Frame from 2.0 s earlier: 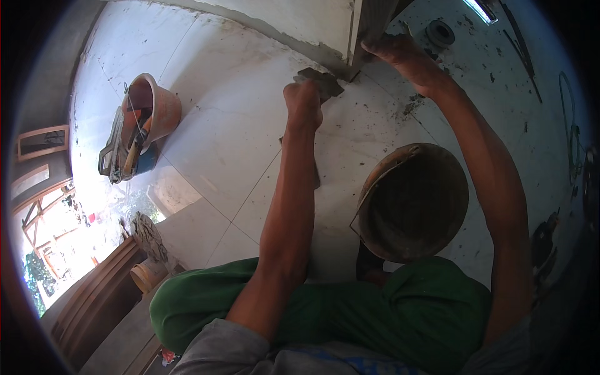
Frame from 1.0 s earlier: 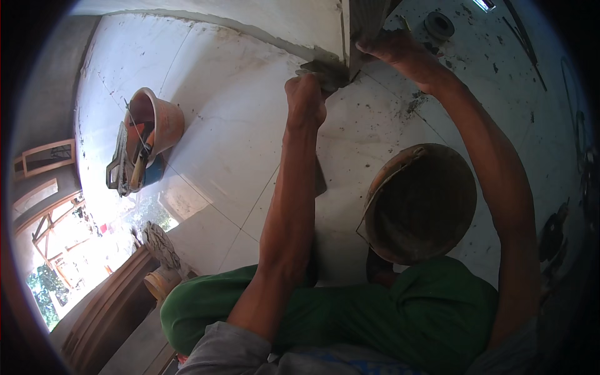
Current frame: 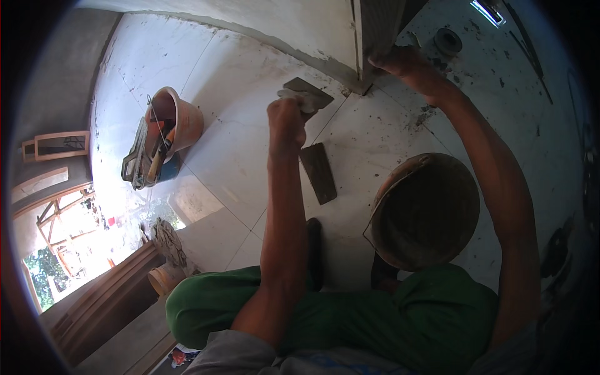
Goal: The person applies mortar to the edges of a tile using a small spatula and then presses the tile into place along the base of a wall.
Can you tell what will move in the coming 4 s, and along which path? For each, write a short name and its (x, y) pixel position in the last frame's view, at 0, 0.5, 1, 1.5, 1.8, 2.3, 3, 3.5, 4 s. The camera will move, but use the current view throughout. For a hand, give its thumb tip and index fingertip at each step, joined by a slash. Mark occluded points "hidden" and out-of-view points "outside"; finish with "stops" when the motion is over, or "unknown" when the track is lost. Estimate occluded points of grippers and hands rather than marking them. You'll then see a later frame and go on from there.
small metal spatula: (306, 97) (328, 83) (302, 67) (312, 63) (291, 44) (266, 63) (323, 74) (351, 91) (383, 132)
left hand: (302, 98)/(309, 97) (325, 82)/(331, 81) (293, 71)/(303, 69) (304, 54)/(312, 54) (286, 34)/(297, 34) (270, 68)/(274, 68) (325, 77)/(324, 72) (362, 106)/(346, 86) (381, 156)/(374, 133)

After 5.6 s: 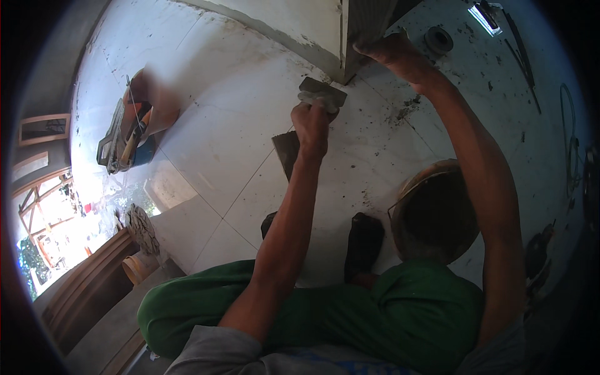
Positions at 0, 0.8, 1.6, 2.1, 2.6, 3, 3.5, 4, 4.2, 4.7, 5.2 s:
small metal spatula: (320, 97) (343, 75) (323, 89) (323, 74) (288, 95) (301, 119) (316, 131) (324, 126) (318, 114) (319, 93) (336, 75)
left hand: (322, 98)/(331, 100) (369, 88)/(343, 77) (317, 94)/(324, 97) (320, 72)/(325, 73) (279, 111)/(278, 104) (295, 124)/(300, 119) (304, 132)/(313, 127) (317, 137)/(323, 126) (313, 115)/(321, 112) (313, 93)/(318, 96) (337, 73)/(338, 67)
right hand: (353, 49)/(361, 48) (352, 50)/(360, 50) (349, 49)/(362, 56) (346, 50)/(356, 51) (335, 54)/(354, 50) (339, 53)/(365, 50) (339, 52)/(357, 49) (342, 49)/(368, 47) (354, 46)/(379, 45) (360, 46)/(368, 32) (365, 47)/(365, 30)

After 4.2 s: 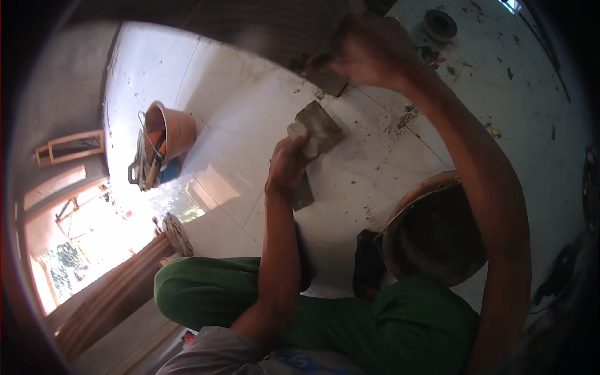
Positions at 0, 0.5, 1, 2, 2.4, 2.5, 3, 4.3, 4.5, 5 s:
small metal spatula: (316, 129) (319, 106) (332, 85) (298, 109) (302, 101) (304, 98) (298, 81) (269, 91) (300, 93) (285, 66)
left hand: (310, 132)/(320, 127) (312, 107)/(318, 109) (331, 84)/(333, 76) (295, 112)/(302, 112) (296, 101)/(304, 101) (298, 98)/(305, 99) (294, 81)/(304, 82) (268, 91)/(276, 91) (295, 95)/(304, 98) (286, 61)/(290, 56)
right hand: (324, 60)/(357, 49) (333, 57)/(342, 37) (337, 57)/(338, 36) (347, 64)/(343, 32) (331, 57)/(331, 21) (331, 59)/(326, 27) (336, 58)/(325, 25) (330, 58)/(341, 51) (343, 51)/(346, 49) (347, 49)/(343, 49)

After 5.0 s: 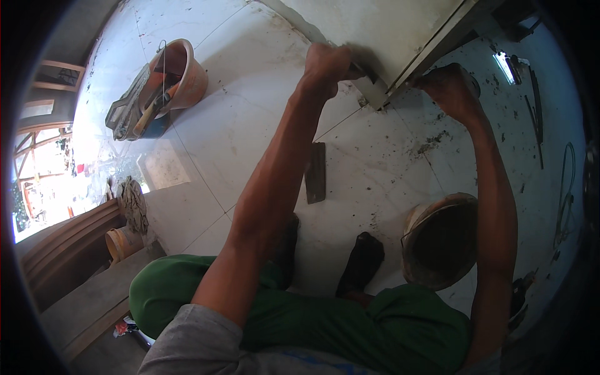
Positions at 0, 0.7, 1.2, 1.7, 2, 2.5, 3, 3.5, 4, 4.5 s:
small metal spatula: (354, 66) (353, 106) (369, 88) (360, 56) (310, 87) (322, 58) (344, 67) (332, 34) (351, 55) (314, 22)
left hand: (359, 62)/(362, 60) (353, 106)/(355, 108) (368, 79)/(378, 84) (352, 57)/(359, 59) (305, 89)/(314, 94) (326, 70)/(327, 74) (344, 85)/(336, 67) (321, 52)/(323, 34) (353, 85)/(345, 57) (308, 39)/(305, 15)
right hand: (419, 79)/(414, 77) (412, 81)/(417, 76) (415, 84)/(412, 78) (411, 79)/(413, 73) (418, 79)/(416, 77) (430, 91)/(429, 83) (426, 88)/(427, 75) (429, 91)/(431, 77) (422, 87)/(424, 71) (424, 91)/(425, 78)

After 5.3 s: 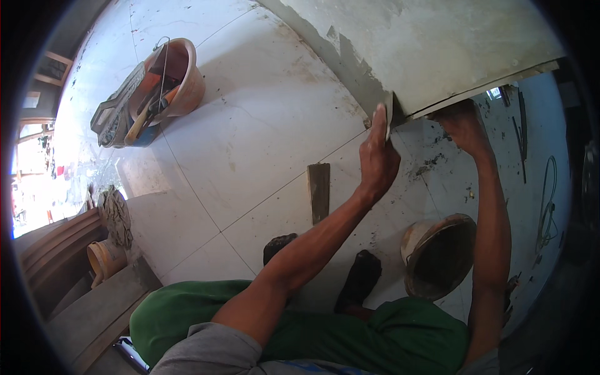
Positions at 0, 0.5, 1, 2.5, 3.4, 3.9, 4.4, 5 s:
small metal spatula: (390, 112) (298, 55) (278, 25) (371, 118) (343, 102) (370, 167) (372, 173) (372, 182)
left hand: (388, 133)/(379, 104) (301, 66)/(300, 60) (283, 34)/(280, 32) (375, 135)/(366, 109) (347, 117)/(344, 106) (375, 179)/(370, 171) (369, 181)/(373, 175) (367, 181)/(369, 182)
right hand: (437, 113)/(431, 107) (431, 112)/(431, 112) (429, 116)/(425, 112) (423, 112)/(425, 103) (419, 106)/(416, 101) (418, 103)/(415, 97) (417, 100)/(421, 103) (413, 102)/(419, 93)

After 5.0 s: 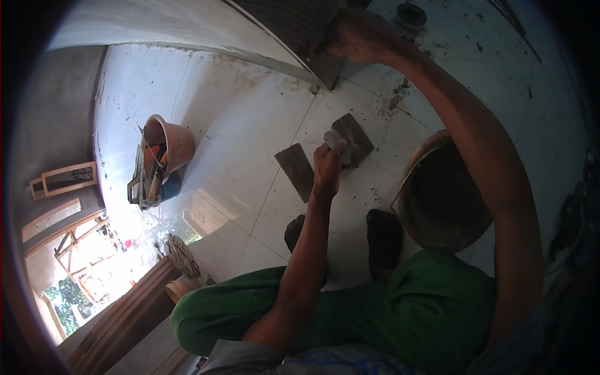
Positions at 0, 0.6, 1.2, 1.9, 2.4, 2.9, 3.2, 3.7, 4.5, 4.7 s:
small metal spatula: (349, 141) (347, 140) (348, 140) (347, 140) (350, 138) (351, 138) (352, 138) (359, 136) (391, 123) (424, 109)
left hand: (341, 142)/(347, 142) (333, 137)/(315, 131) (335, 135)/(327, 126) (334, 135)/(329, 126) (349, 147)/(326, 141) (345, 142)/(329, 141) (350, 146)/(331, 147) (359, 146)/(335, 150) (375, 107)/(367, 93) (400, 96)/(378, 71)
right hand: (317, 51)/(325, 37) (319, 58)/(341, 39) (322, 54)/(340, 19) (326, 48)/(351, 18) (369, 31)/(385, 16) (372, 41)/(384, 36) (375, 42)/(385, 40) (376, 80)/(384, 78) (402, 106)/(412, 95) (461, 123)/(467, 108)

